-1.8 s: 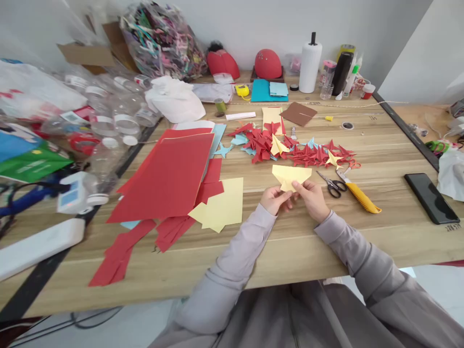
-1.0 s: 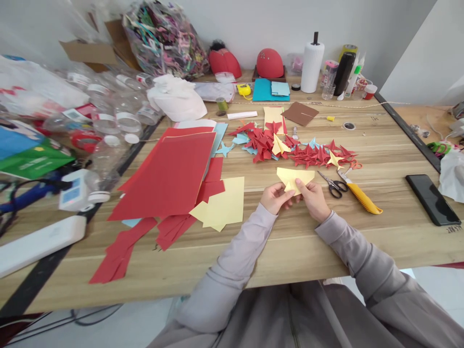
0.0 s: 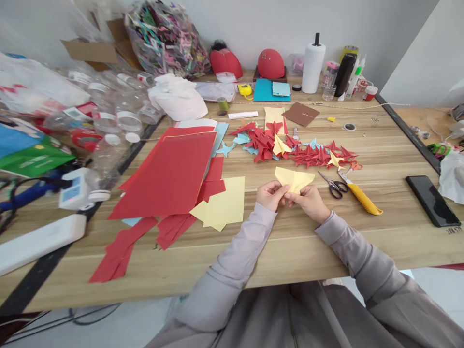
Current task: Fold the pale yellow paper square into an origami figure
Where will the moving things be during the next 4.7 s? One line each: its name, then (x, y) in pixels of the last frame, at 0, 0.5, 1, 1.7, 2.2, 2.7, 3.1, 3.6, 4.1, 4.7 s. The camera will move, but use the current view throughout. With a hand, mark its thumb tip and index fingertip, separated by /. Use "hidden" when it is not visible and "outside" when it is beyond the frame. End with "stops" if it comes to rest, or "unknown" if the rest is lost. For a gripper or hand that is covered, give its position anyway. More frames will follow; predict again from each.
folded pale yellow origami paper: (294, 179) (293, 181) (290, 182) (293, 181) (298, 177) (293, 184) (291, 200) (291, 195) (290, 197) (292, 194)
left hand: (292, 185)/(286, 192) (286, 178)/(281, 197) (289, 181)/(285, 192) (295, 188)/(286, 188) (281, 182)/(279, 169) (284, 180)/(284, 178) (293, 190)/(291, 183) (289, 186)/(284, 184) (292, 185)/(288, 184) (291, 190)/(289, 184)
right hand: (285, 197)/(287, 201) (284, 197)/(287, 205) (290, 188)/(286, 187) (293, 186)/(290, 187) (298, 181)/(298, 180) (312, 172)/(305, 182) (292, 187)/(294, 187) (293, 187)/(295, 181) (293, 188)/(292, 184) (297, 184)/(296, 180)

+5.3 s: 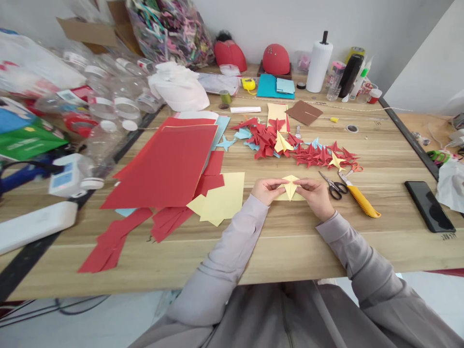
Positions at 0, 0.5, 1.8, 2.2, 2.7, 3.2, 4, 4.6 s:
right hand: (293, 188)/(294, 184) (291, 191)/(293, 185) (292, 185)/(299, 188) (293, 185)/(300, 188) (296, 184)/(299, 187) (298, 180)/(299, 184) (294, 184)/(296, 188) (295, 184)/(300, 191)

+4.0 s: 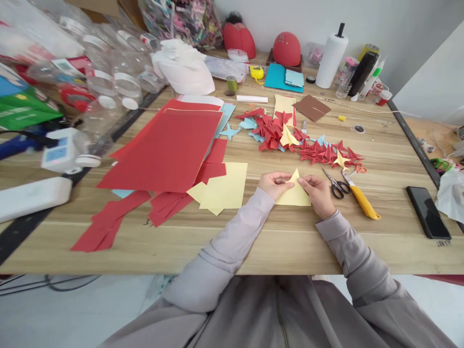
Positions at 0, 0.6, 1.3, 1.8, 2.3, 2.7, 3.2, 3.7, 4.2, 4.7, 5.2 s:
folded pale yellow origami paper: (295, 192) (295, 191) (297, 200) (294, 196) (295, 194) (297, 181) (300, 183) (302, 183) (301, 180) (306, 181) (307, 181)
left hand: (298, 185)/(292, 178) (296, 181)/(292, 177) (300, 194)/(298, 188) (300, 188)/(294, 185) (298, 188)/(291, 184) (292, 178)/(288, 175) (295, 184)/(292, 175) (298, 195)/(296, 180) (300, 183)/(292, 178) (300, 182)/(294, 182) (299, 185)/(297, 180)
right hand: (298, 180)/(299, 184) (299, 180)/(302, 188) (297, 186)/(303, 194) (292, 188)/(299, 190) (298, 181)/(297, 186) (296, 184)/(296, 178) (295, 185)/(296, 179) (298, 184)/(298, 185) (306, 185)/(294, 183) (296, 184)/(297, 186) (297, 185)/(298, 182)

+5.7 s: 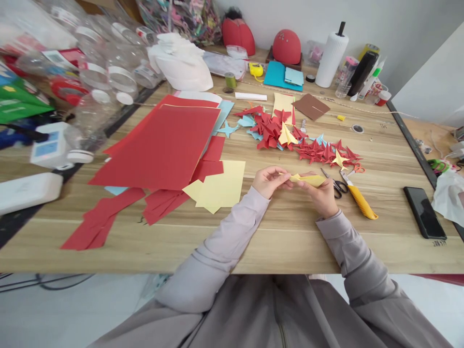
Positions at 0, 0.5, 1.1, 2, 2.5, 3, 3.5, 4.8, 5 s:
folded pale yellow origami paper: (307, 180) (306, 183) (308, 183) (307, 180) (308, 184) (310, 183) (309, 182) (296, 184) (295, 185)
left hand: (292, 176)/(288, 176) (293, 181)/(291, 178) (299, 186)/(295, 183) (300, 186)/(294, 180) (300, 189)/(294, 187) (300, 186)/(291, 185) (302, 186)/(296, 180) (298, 183)/(288, 181) (297, 183)/(287, 181)

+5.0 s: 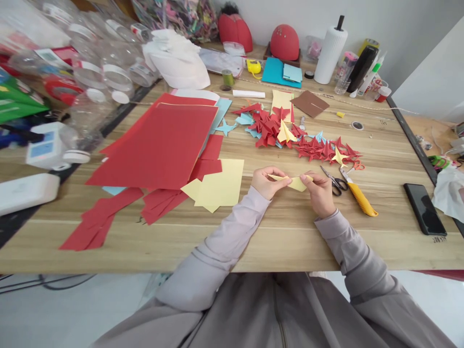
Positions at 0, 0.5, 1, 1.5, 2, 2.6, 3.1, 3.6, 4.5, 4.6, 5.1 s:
folded pale yellow origami paper: (294, 183) (291, 186) (290, 182) (291, 180) (290, 180) (291, 182) (294, 176) (295, 174) (293, 172) (295, 173) (302, 169)
left hand: (296, 180)/(286, 179) (295, 182)/(285, 180) (296, 180)/(289, 177) (300, 187)/(294, 178) (301, 192)/(295, 181) (301, 191)/(293, 176) (294, 178)/(285, 174) (299, 185)/(293, 178) (298, 184)/(292, 177) (299, 184)/(293, 178) (296, 179)/(290, 175)
right hand: (300, 176)/(299, 184) (293, 181)/(295, 183) (294, 180)/(295, 181) (296, 178)/(297, 181) (296, 178)/(296, 181) (294, 181)/(297, 182) (289, 186)/(290, 186) (294, 181)/(299, 187) (299, 175)/(299, 186) (293, 181)/(299, 188) (308, 170)/(305, 183)

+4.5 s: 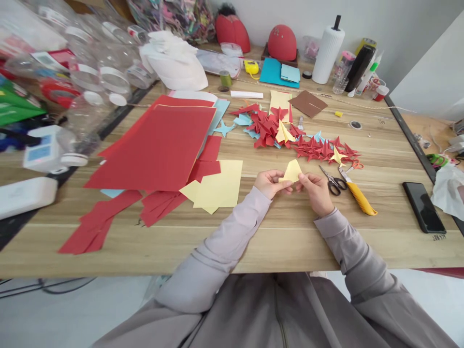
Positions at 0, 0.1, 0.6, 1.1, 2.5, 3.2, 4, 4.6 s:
folded pale yellow origami paper: (291, 172) (293, 173) (300, 169) (306, 178) (305, 183) (301, 184) (304, 178) (302, 177)
left hand: (297, 184)/(291, 178) (297, 184)/(291, 178) (295, 179)/(289, 175) (299, 186)/(289, 185) (298, 186)/(293, 186) (295, 180)/(293, 180) (288, 171)/(289, 167) (296, 184)/(292, 172)
right hand: (297, 175)/(297, 186) (292, 181)/(298, 188) (306, 170)/(304, 182) (293, 184)/(295, 186) (292, 187)/(292, 188) (307, 172)/(295, 181) (299, 176)/(300, 177) (299, 176)/(298, 177)

